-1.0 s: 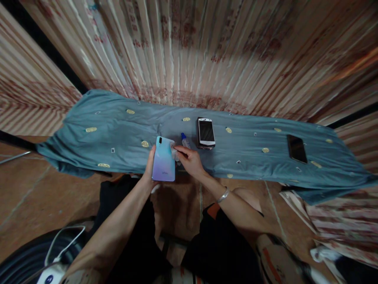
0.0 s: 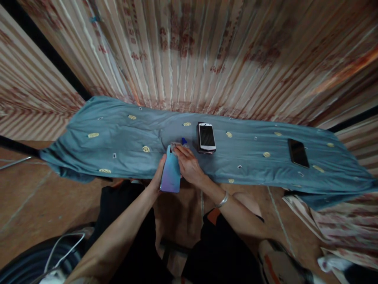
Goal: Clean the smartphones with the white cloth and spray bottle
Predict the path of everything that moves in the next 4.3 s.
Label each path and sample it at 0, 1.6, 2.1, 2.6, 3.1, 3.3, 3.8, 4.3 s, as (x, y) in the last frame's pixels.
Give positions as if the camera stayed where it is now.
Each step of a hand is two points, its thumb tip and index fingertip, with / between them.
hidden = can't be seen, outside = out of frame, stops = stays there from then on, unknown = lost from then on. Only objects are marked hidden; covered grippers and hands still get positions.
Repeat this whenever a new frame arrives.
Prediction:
blue-purple gradient smartphone: (171, 170) (172, 167) (175, 169) (170, 169) (168, 163) (172, 165) (176, 168) (175, 171)
small white cloth: (175, 148) (175, 156) (174, 166) (165, 163) (163, 169) (173, 160) (183, 150) (182, 151)
left hand: (166, 156)/(176, 156) (167, 156)/(178, 153) (173, 156)/(184, 157) (169, 155)/(176, 158) (160, 151)/(174, 156) (168, 150)/(182, 150) (172, 152)/(184, 153) (173, 155)/(185, 158)
right hand: (179, 158)/(169, 148) (178, 168)/(168, 160) (183, 181)/(169, 169) (175, 180)/(161, 167) (175, 184)/(158, 171) (181, 172)/(169, 159) (187, 162)/(179, 149) (188, 164)/(178, 152)

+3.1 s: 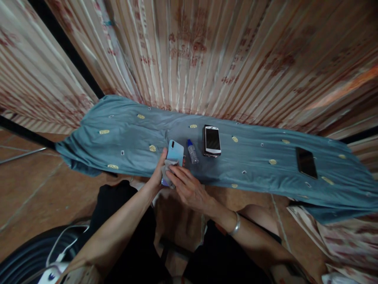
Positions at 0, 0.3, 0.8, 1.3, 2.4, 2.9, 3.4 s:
blue-purple gradient smartphone: (174, 163) (177, 165) (180, 168) (179, 171) hidden (181, 170) (181, 166)
small white cloth: (168, 169) (178, 160) (188, 151) (188, 152) (186, 153) (190, 152) (191, 153)
left hand: (166, 151)/(179, 157) (174, 150)/(187, 151) (178, 153)/(189, 155) (178, 156)/(190, 159) unknown
right hand: (179, 184)/(164, 170) (185, 173)/(175, 159) (192, 163)/(185, 150) (192, 166)/(183, 152) (192, 164)/(181, 153) (194, 161)/(186, 149) (192, 161)/(187, 150)

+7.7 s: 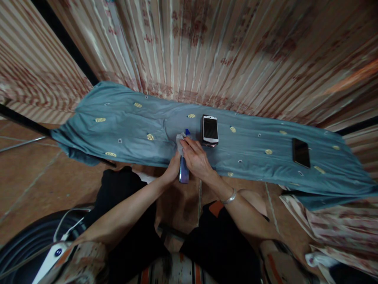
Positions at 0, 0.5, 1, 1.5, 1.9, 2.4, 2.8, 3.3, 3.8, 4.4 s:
blue-purple gradient smartphone: (184, 164) (182, 159) (180, 156) (174, 151) (172, 150) (175, 152) (178, 156) (180, 159) (181, 162) (181, 163)
small white cloth: (180, 143) (185, 143) (186, 145) (180, 157) (178, 165) (178, 157) (184, 150) (187, 145) (187, 143) (185, 145)
left hand: (180, 147)/(187, 146) (177, 144)/(188, 143) (174, 142)/(187, 143) (166, 137)/(181, 142) (164, 135)/(179, 140) (169, 138)/(184, 144) (175, 141)/(186, 144) (177, 145)/(189, 146) (179, 146)/(191, 150) (181, 146)/(190, 144)
right hand: (184, 150)/(177, 140) (187, 149)/(182, 139) (187, 150)/(183, 142) (183, 160)/(177, 152) (180, 168)/(174, 160) (182, 165)/(173, 156) (186, 157)/(179, 149) (189, 152)/(183, 143) (190, 151)/(183, 143) (188, 154)/(179, 145)

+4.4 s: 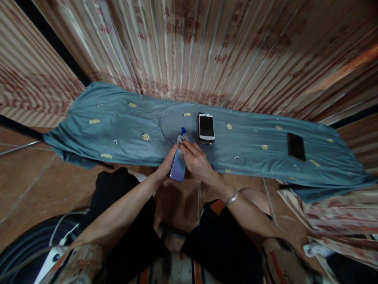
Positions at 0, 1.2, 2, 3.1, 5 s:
blue-purple gradient smartphone: (178, 162) (176, 156) (176, 156) (174, 153) (184, 143)
small white cloth: (181, 144) (176, 152) (176, 150) (175, 156) (177, 151)
left hand: (177, 145)/(186, 143) (173, 143)/(183, 141) (172, 145)/(182, 146) (169, 141)/(181, 144) (182, 133)/(190, 133)
right hand: (185, 152)/(175, 144) (179, 159)/(170, 151) (180, 159)/(171, 150) (179, 164)/(172, 154) (182, 161)/(174, 151)

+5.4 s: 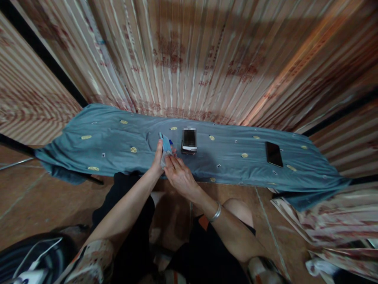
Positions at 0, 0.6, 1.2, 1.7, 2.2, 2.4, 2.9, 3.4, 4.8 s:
blue-purple gradient smartphone: (166, 149) (170, 147) (168, 147) (178, 157) (176, 156) (179, 161) (177, 166) hidden (168, 147)
small white cloth: (165, 159) (179, 159) (181, 163) (190, 148) (184, 149) (188, 145) (181, 144) (172, 147) (172, 161)
left hand: (163, 140)/(172, 147) (164, 139)/(165, 141) (163, 144)/(158, 148) (174, 153)/(173, 155) (172, 151)/(172, 152) (176, 155)/(176, 154) (178, 159)/(176, 158) unknown
right hand: (165, 169)/(163, 157) (177, 162)/(176, 152) (177, 158)/(175, 155) (190, 149)/(187, 144) (188, 157)/(181, 149) (190, 155)/(184, 145) (181, 155)/(175, 145) (174, 159)/(167, 150) (177, 171)/(167, 166)

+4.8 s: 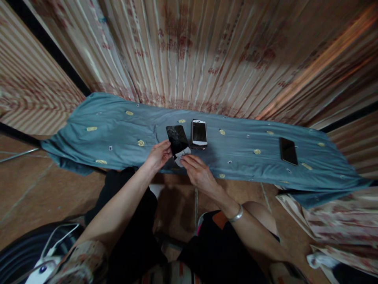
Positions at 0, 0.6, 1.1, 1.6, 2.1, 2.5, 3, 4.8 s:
blue-purple gradient smartphone: (178, 141) (185, 150) (190, 162) (191, 164) (191, 153) (190, 144) (190, 139) (200, 135)
small white cloth: (182, 155) (189, 152) (191, 145) (195, 141) (197, 141) (197, 148) (204, 157) (205, 154)
left hand: (172, 144)/(170, 142) (180, 149)/(178, 146) (189, 157)/(186, 153) (191, 158)/(189, 154) (187, 150)/(186, 147) (187, 142)/(183, 141) (186, 137)/(184, 136) (202, 149)/(190, 126)
right hand: (187, 167)/(176, 161) (193, 161)/(183, 155) (194, 156)/(184, 147) (197, 151)/(189, 141) (202, 150)/(194, 142) (203, 157)/(193, 148) (210, 159)/(201, 156) (206, 145)/(206, 149)

